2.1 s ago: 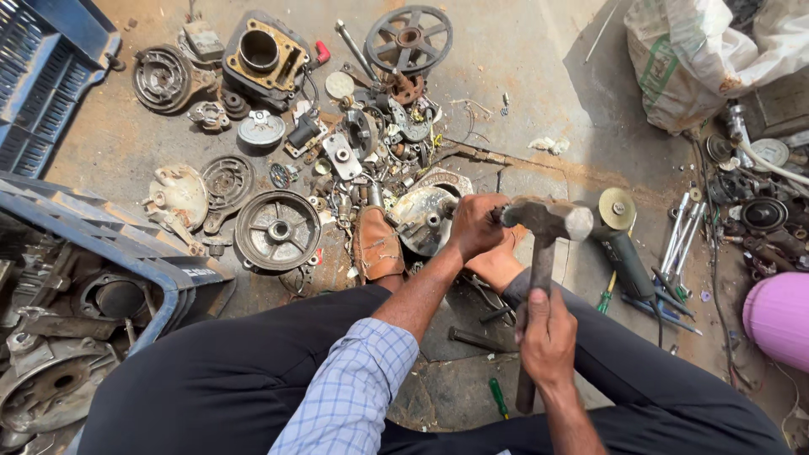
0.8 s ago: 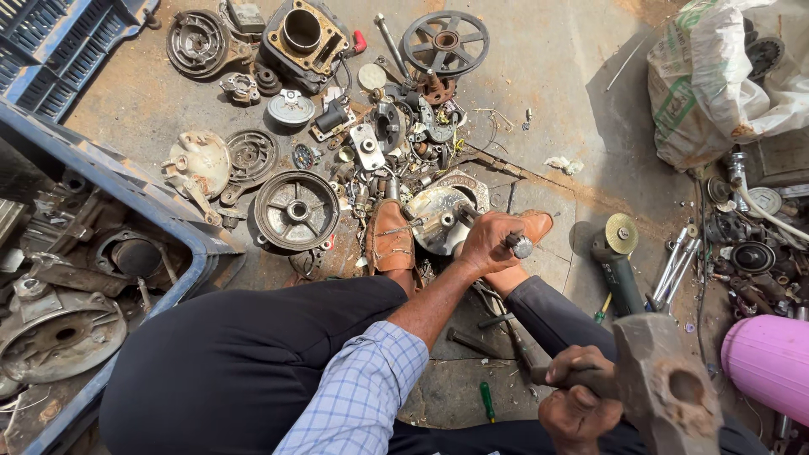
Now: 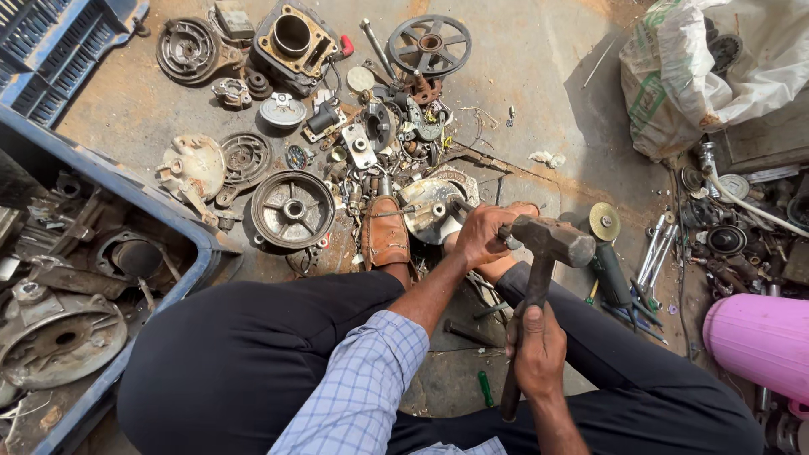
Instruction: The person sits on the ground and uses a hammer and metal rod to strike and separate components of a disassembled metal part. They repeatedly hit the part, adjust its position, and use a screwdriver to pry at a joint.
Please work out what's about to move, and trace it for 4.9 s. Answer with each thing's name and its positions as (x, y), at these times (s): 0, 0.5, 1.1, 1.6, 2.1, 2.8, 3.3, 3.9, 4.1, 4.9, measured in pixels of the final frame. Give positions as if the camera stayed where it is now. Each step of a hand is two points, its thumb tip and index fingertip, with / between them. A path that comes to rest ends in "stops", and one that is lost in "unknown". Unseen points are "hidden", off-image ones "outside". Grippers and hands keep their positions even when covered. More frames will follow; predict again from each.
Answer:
sledge hammer with metal handle: (536, 288) (568, 351) (551, 358) (548, 362) (549, 352) (579, 374) (594, 390) (592, 308) (546, 297) (576, 261)
steel chisel rod: (484, 220) (474, 193) (451, 198) (441, 186) (454, 200) (479, 222) (489, 215) (484, 230) (485, 228) (485, 218)
left hand: (523, 240)/(518, 228) (503, 191)/(489, 196) (481, 197)/(464, 203) (469, 181)/(461, 189) (486, 193)/(469, 204) (504, 219)/(495, 226) (510, 218)/(501, 222) (512, 217)/(499, 207) (514, 212)/(496, 219) (521, 209)/(487, 184)
right hand: (537, 307)/(515, 320) (572, 377)/(538, 378) (558, 379)/(526, 377) (554, 383)/(520, 386) (557, 375)/(523, 381) (594, 395)/(557, 400) (606, 409)/(567, 411) (595, 344)/(575, 344) (564, 337)/(567, 324) (582, 298)/(578, 306)

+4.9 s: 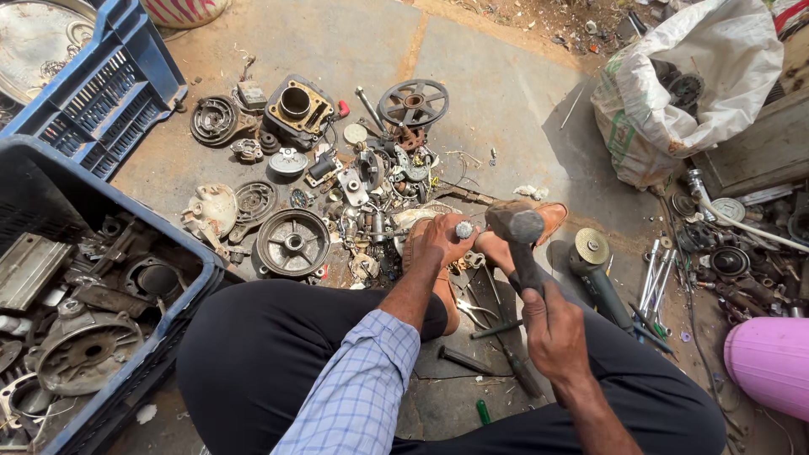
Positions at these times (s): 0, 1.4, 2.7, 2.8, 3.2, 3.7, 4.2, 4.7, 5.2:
sledge hammer with metal handle: (525, 259) (545, 325) (474, 354) (472, 349) (466, 352) stops
steel chisel rod: (455, 235) (444, 223) (392, 279) (390, 278) (404, 271) stops
round aluminium brake plate: (412, 227) (412, 227) (412, 227) (412, 227) (431, 237) (425, 242) stops
curved rusty brake lever: hidden (359, 202) (456, 145) stops
left hand: (487, 225)/(458, 207) (438, 229)/(437, 221) (392, 301)/(378, 289) (383, 296)/(372, 284) (439, 243)/(442, 225) (445, 241)/(454, 229) (444, 233)/(449, 229) (452, 240)/(438, 226) (447, 248)/(439, 227)
right hand: (530, 290)/(534, 302) (551, 332)/(526, 346) (457, 347)/(465, 360) (454, 347)/(460, 358) (452, 356)/(453, 364) (454, 358)/(459, 365) (455, 359)/(462, 372) stops

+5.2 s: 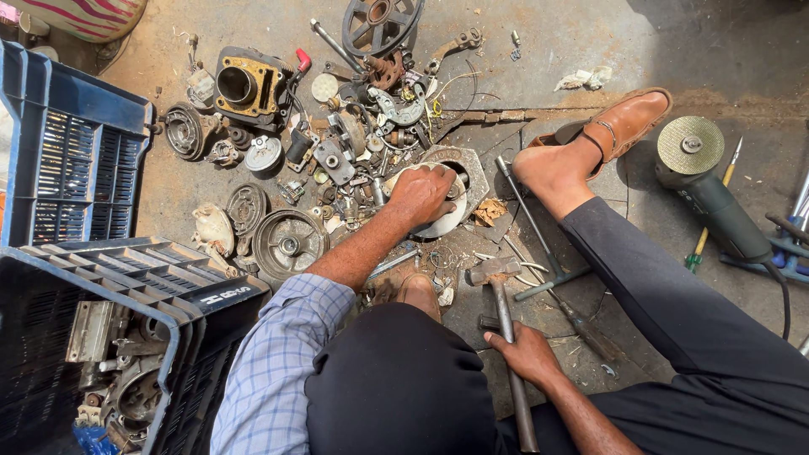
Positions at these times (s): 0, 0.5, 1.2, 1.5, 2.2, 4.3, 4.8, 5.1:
left hand: (455, 209)/(439, 184) (457, 196)/(442, 182) (452, 199)/(453, 180) (451, 196)/(455, 178) (451, 194)/(439, 163) (436, 197)/(425, 177) (446, 185)/(424, 177) (450, 197)/(430, 181)

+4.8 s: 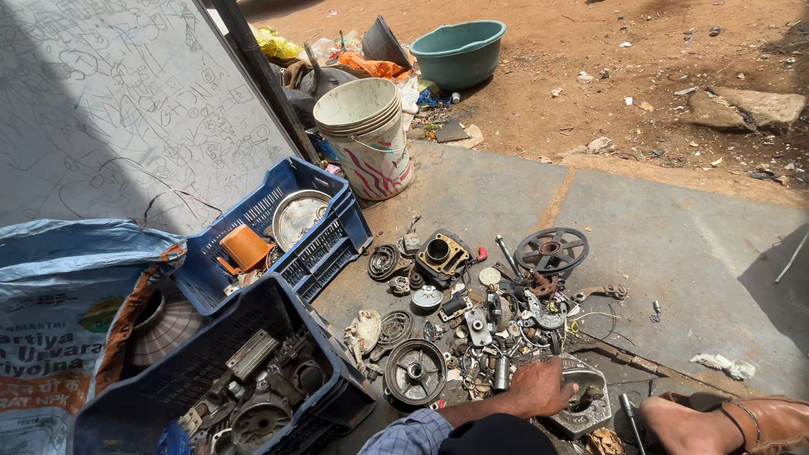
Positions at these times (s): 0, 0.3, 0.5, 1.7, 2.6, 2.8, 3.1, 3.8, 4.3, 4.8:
round aluminium brake plate: (571, 385) (578, 389) (575, 387) (570, 382) (568, 383) (559, 375) (559, 378) (553, 384) stops
small dark metal gear: hidden hidden hidden hidden (597, 390) (600, 395) (601, 432) (602, 434) (632, 396) (637, 357)
left hand: (575, 389)/(553, 376) (575, 403)/(559, 382) (572, 398)/(564, 390) (562, 396)/(552, 388) (561, 394)/(553, 385) (557, 388)/(548, 376) (554, 391)/(548, 379) (547, 392)/(541, 382) stops

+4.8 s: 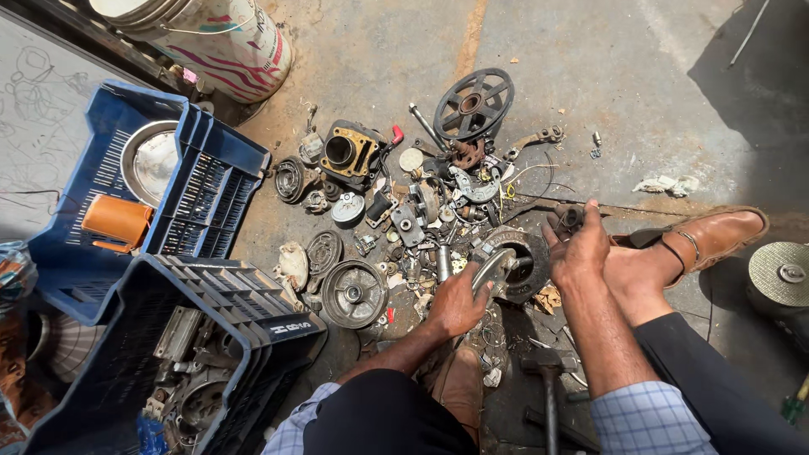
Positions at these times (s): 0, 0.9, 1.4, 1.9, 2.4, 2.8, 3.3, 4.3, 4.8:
round aluminium brake plate: (490, 272) (477, 276) (480, 314) (483, 337) (476, 382) (485, 349) (591, 386) (554, 360) (520, 365)
small dark metal gear: (571, 220) (554, 327) (534, 305) (547, 324) (558, 341) hidden hidden hidden hidden
left hand: (487, 283)/(480, 275) (476, 277)/(463, 257) (476, 309)/(481, 290) (474, 335)/(486, 314) (466, 398)/(478, 372) (454, 338)/(473, 333) (456, 284)/(459, 243) (499, 378)/(513, 346) (485, 426)/(492, 362)
right hand: (594, 196)/(568, 200) (537, 317)/(539, 314) (507, 300)/(530, 285) (506, 332)/(515, 292) (542, 336)/(545, 330) (521, 359)/(507, 351) (614, 413)/(605, 402) (578, 396)/(562, 377) (548, 400)/(529, 383)

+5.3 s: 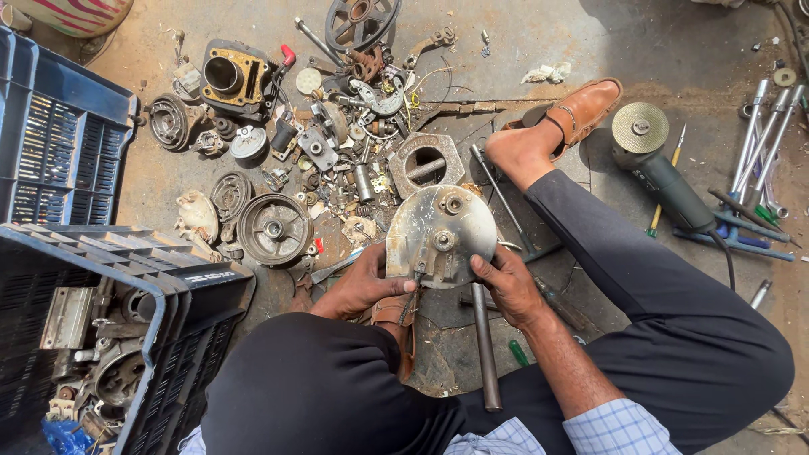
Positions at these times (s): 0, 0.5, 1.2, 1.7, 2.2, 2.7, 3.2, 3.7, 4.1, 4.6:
round aluminium brake plate: (441, 236) (456, 219) (440, 197) (426, 192) (417, 197) (416, 216) (424, 230) (417, 233) (423, 229) (429, 218)
left hand: (413, 285)/(419, 249) (423, 261)/(434, 238) (400, 269)/(408, 214) (392, 262)/(398, 222) (366, 209)/(400, 215) (369, 195)/(398, 218) (371, 214)/(371, 217) (380, 233)/(397, 224) (362, 222)/(390, 221) (377, 196)/(403, 194)
right hand: (476, 258)/(462, 245) (491, 236)/(482, 219) (464, 225)/(462, 194) (451, 217)/(453, 188) (420, 262)/(431, 191) (435, 229)/(428, 199) (449, 230)/(446, 215) (445, 234)/(441, 218) (452, 233)/(452, 210) (440, 190)/(447, 174)

